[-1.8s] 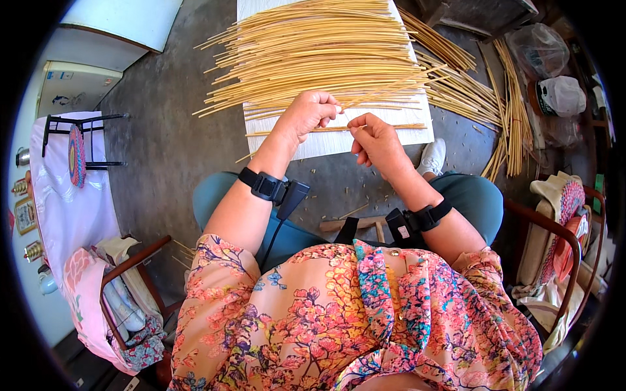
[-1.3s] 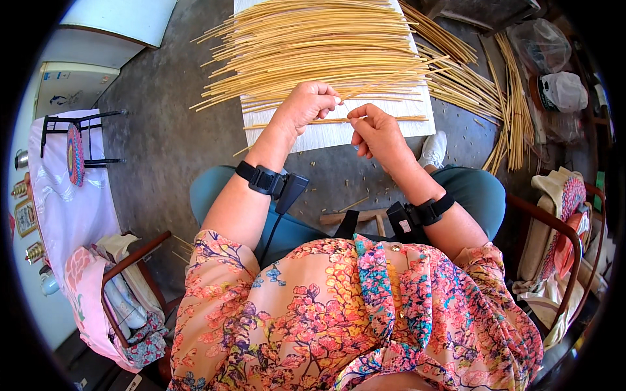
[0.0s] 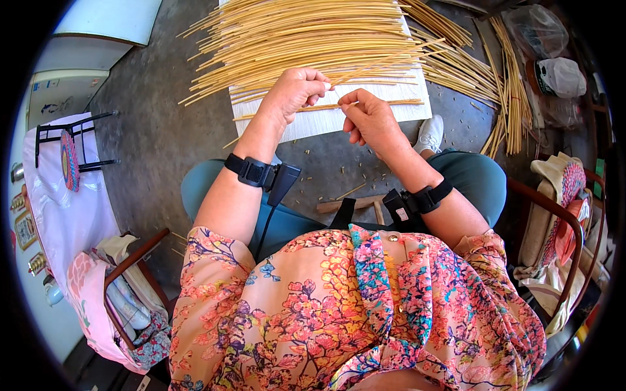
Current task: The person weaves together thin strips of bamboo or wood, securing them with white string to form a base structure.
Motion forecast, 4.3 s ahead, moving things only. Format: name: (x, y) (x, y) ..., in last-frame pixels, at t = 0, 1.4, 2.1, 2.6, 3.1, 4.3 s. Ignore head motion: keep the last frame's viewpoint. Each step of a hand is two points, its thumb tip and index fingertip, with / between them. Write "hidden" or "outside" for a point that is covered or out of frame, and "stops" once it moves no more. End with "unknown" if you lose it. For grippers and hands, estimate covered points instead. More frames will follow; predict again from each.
small bunch of bamboo strips: (329, 86) (335, 86) (337, 81) (338, 83) (340, 82) (352, 76)
white string: (337, 97) (342, 97) (346, 102) (346, 105) (347, 110) (352, 123)
left hand: (328, 85)/(331, 86) (333, 87)/(333, 88) (336, 83)/(336, 84) (338, 86)/(336, 87) (339, 86)/(338, 87) (348, 79)/(348, 80)
right hand: (344, 107)/(341, 108) (346, 105)/(343, 106) (349, 100)/(345, 100) (349, 102)/(345, 104) (351, 100)/(346, 101) (359, 80)/(362, 81)

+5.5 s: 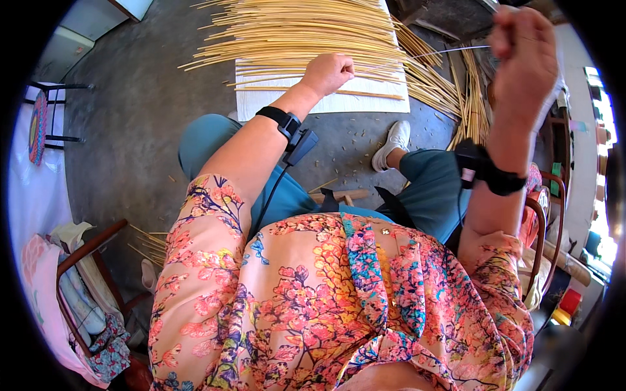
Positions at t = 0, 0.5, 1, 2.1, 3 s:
small bunch of bamboo strips: (347, 73) (333, 75) (343, 64) (331, 59) (336, 63)
white string: (445, 51) (465, 54) (483, 57) (340, 72) (340, 74)
left hand: (352, 75)/(349, 74) (337, 80)/(334, 78) (345, 64)/(344, 63) (331, 60)/(332, 58) (334, 64)/(334, 63)

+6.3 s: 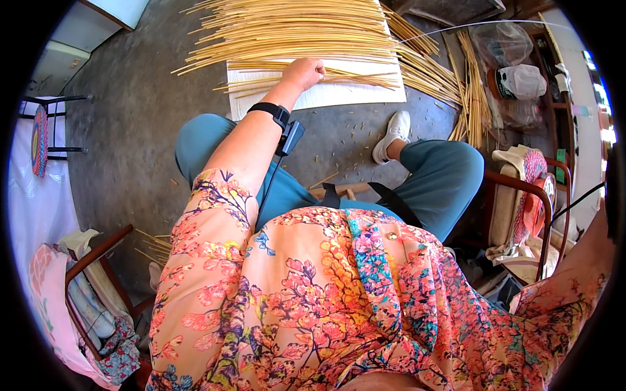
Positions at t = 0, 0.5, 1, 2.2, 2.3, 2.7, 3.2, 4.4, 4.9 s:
small bunch of bamboo strips: (321, 75) (322, 77) (323, 73) (339, 72) (342, 67) (342, 64) (341, 61) stops
white string: hidden hidden (464, 52) (356, 112) (353, 106) (342, 59) stops
left hand: (321, 76)/(322, 74) (320, 77)/(321, 75) (322, 70)/(320, 68) (335, 69)/(333, 68) (336, 65)/(337, 64) (338, 60)/(340, 61) (342, 57)/(342, 56) stops

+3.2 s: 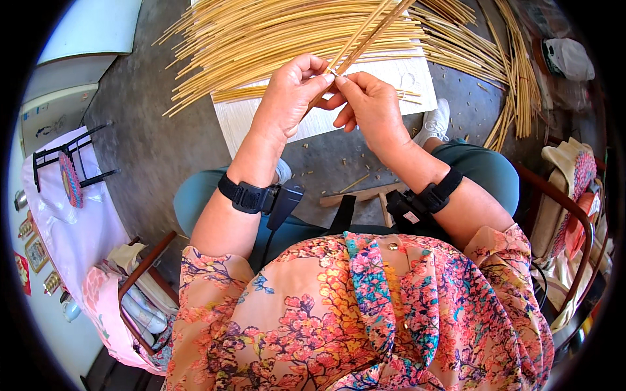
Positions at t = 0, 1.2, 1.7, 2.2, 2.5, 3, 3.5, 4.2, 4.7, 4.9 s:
small bunch of bamboo strips: (333, 77) (330, 75) (328, 76) (331, 78) (333, 90) (336, 117) (334, 125) (337, 121) (336, 132) (337, 133)
white string: (334, 73) (330, 75) (328, 75) (349, 61) (351, 72) (383, 117) (379, 120) (374, 124) stops
left hand: (332, 74)/(334, 70) (329, 70)/(328, 66) (327, 71)/(328, 67) (332, 77)/(329, 76) (330, 92)/(331, 90) (337, 120)/(332, 118) (335, 128)/(332, 129) (341, 127)/(333, 128) (337, 139)/(339, 135) (338, 139)/(341, 134)
right hand: (341, 78)/(333, 89) (338, 87)/(334, 103) (337, 84)/(335, 100) (352, 69)/(350, 79) (354, 68)/(357, 84) (354, 70)/(353, 91) (347, 111)/(347, 93) (352, 69)/(359, 65) (364, 80)/(368, 90) (365, 79)/(369, 90)

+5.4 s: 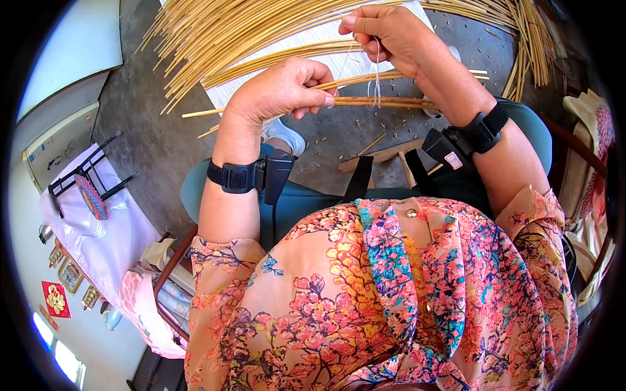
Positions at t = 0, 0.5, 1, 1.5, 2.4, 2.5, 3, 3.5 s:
small bunch of bamboo strips: (335, 94) (334, 92) (323, 72) (307, 42) (311, 53) (310, 53) (313, 51) (321, 45)
white string: (374, 74) (372, 73) (369, 56) (332, 2) (325, 2) (324, 3) (320, 4) outside
left hand: (336, 100)/(332, 101) (339, 100)/(334, 92) (325, 77)/(326, 71) (308, 42)/(309, 37) (303, 23)/(316, 34) (300, 24)/(313, 32) (297, 23)/(307, 35) (301, 21)/(306, 26)
right hand: (345, 23)/(344, 33) (344, 22)/(344, 33) outside/(360, 2) (328, 58)/(329, 62) (325, 42)/(328, 51) (326, 43)/(331, 51) (323, 42)/(324, 46) (325, 39)/(332, 46)

